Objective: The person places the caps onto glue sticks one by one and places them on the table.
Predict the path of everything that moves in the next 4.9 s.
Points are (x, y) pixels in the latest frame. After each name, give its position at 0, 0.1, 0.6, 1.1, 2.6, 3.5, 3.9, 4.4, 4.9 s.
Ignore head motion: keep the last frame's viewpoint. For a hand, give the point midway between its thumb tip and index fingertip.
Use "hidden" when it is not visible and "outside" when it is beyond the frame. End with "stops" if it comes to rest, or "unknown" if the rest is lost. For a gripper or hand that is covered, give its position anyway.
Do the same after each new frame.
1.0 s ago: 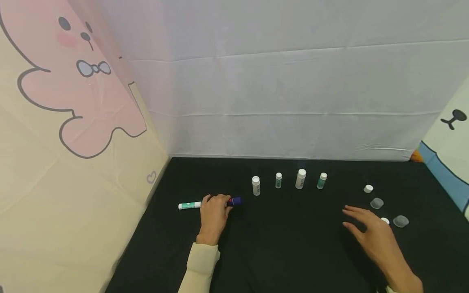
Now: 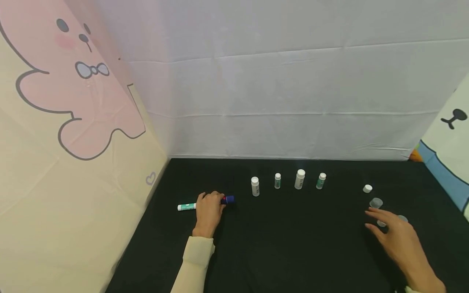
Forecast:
clear plastic cap: (402, 219) (402, 219) (402, 219) (402, 219) (402, 219) (400, 221) (396, 220) (395, 217) (378, 209)
left hand: (224, 200) (224, 200) (223, 201) (222, 202) (230, 197) (245, 187) (249, 185) (252, 185) (254, 184)
right hand: (366, 220) (369, 220) (378, 221) (378, 221) (398, 222) (400, 222) (395, 220) (394, 216) (376, 209)

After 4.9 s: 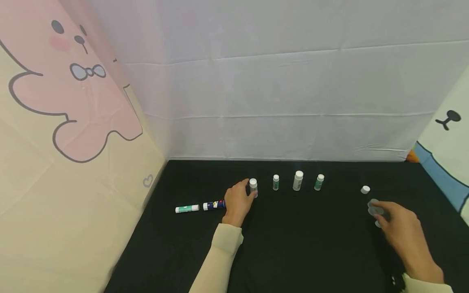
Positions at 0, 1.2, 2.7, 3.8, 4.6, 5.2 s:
large white glue stick: (254, 188) (254, 191) (263, 204) (270, 211) stops
clear plastic cap: (376, 211) (338, 212) (314, 212) (291, 213) (286, 214) (285, 214)
left hand: (252, 185) (255, 188) (268, 203) (271, 210) stops
right hand: (374, 210) (336, 211) (312, 210) (290, 214) (284, 217) (283, 216)

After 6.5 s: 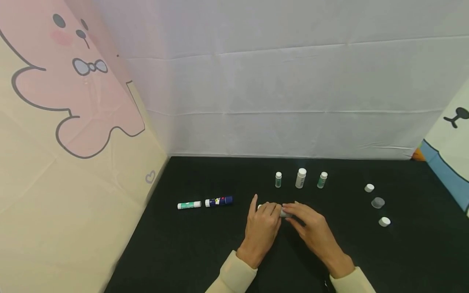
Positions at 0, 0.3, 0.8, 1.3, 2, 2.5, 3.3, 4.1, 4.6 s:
large white glue stick: (271, 210) (271, 211) (275, 210) (275, 210) (275, 210) (272, 209) (259, 205) (258, 201) (259, 200)
clear plastic cap: (285, 213) (284, 214) (284, 212) (282, 212) (282, 211) (282, 210) (267, 205) (265, 200) (267, 199)
left hand: (279, 211) (280, 212) (280, 210) (278, 209) (277, 207) (273, 205) (259, 203) (258, 199) (260, 198)
right hand: (285, 214) (285, 215) (285, 214) (283, 214) (282, 214) (285, 211) (309, 208) (343, 207) (360, 209)

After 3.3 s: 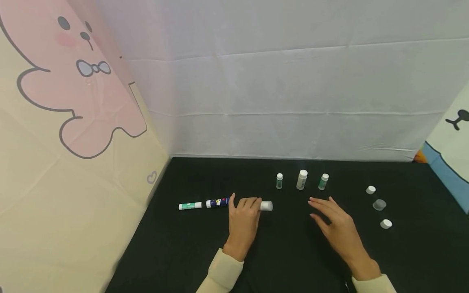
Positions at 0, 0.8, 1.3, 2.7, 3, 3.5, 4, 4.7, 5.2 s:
large white glue stick: (260, 206) (260, 202) (262, 200) (262, 196) (262, 196) (262, 198) (263, 199) (256, 199) (256, 199)
clear plastic cap: (268, 206) (266, 202) (268, 200) (268, 196) (269, 196) (269, 198) (269, 199) (269, 199) hidden
small white cap: (386, 224) (386, 224) (386, 224) (386, 224) (386, 224) (386, 224) (386, 224) (384, 221) (368, 214)
left hand: (260, 204) (259, 200) (261, 199) (261, 196) (261, 197) (262, 198) (262, 199) (269, 195) (273, 186)
right hand: (310, 209) (344, 208) (362, 211) (383, 220) (382, 221) (382, 222) (381, 223) (379, 220) (362, 213)

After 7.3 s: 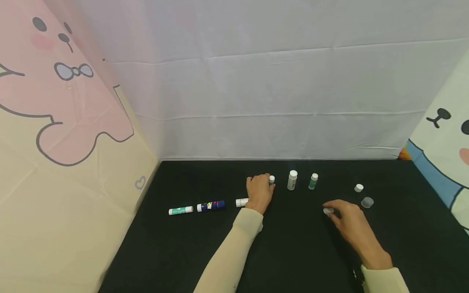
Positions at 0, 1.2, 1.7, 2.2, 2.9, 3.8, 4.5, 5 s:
small green and white glue stick: (271, 182) (274, 189) (271, 195) (272, 200) (275, 207) (280, 211) (281, 212) (281, 215)
small white cap: (328, 211) (323, 212) (319, 212) (313, 210) (303, 209) (293, 210) (292, 212) (290, 215)
left hand: (271, 183) (275, 188) (273, 194) (272, 199) (274, 206) (278, 210) (280, 211) (281, 214)
right hand: (324, 210) (319, 212) (316, 212) (309, 210) (300, 208) (292, 211) (289, 212) (287, 215)

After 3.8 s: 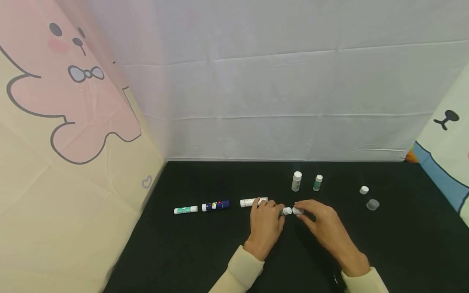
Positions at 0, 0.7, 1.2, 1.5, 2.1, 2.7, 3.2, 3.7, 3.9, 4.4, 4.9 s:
small green and white glue stick: (284, 212) (285, 213) (285, 216) (284, 217) (282, 219) (280, 221) (279, 223) (277, 220) (277, 222) (266, 221) (252, 222)
small white cap: (297, 211) (296, 212) (294, 216) (292, 217) (286, 219) (282, 222) (283, 225) (281, 220) (281, 222) (273, 220) (259, 220)
left hand: (282, 211) (284, 211) (285, 214) (285, 216) (280, 217) (276, 218) (275, 218) (275, 215) (275, 217) (266, 220) (253, 220)
right hand: (296, 212) (293, 212) (291, 216) (291, 219) (284, 221) (282, 223) (281, 224) (276, 219) (278, 223) (280, 223) (288, 224)

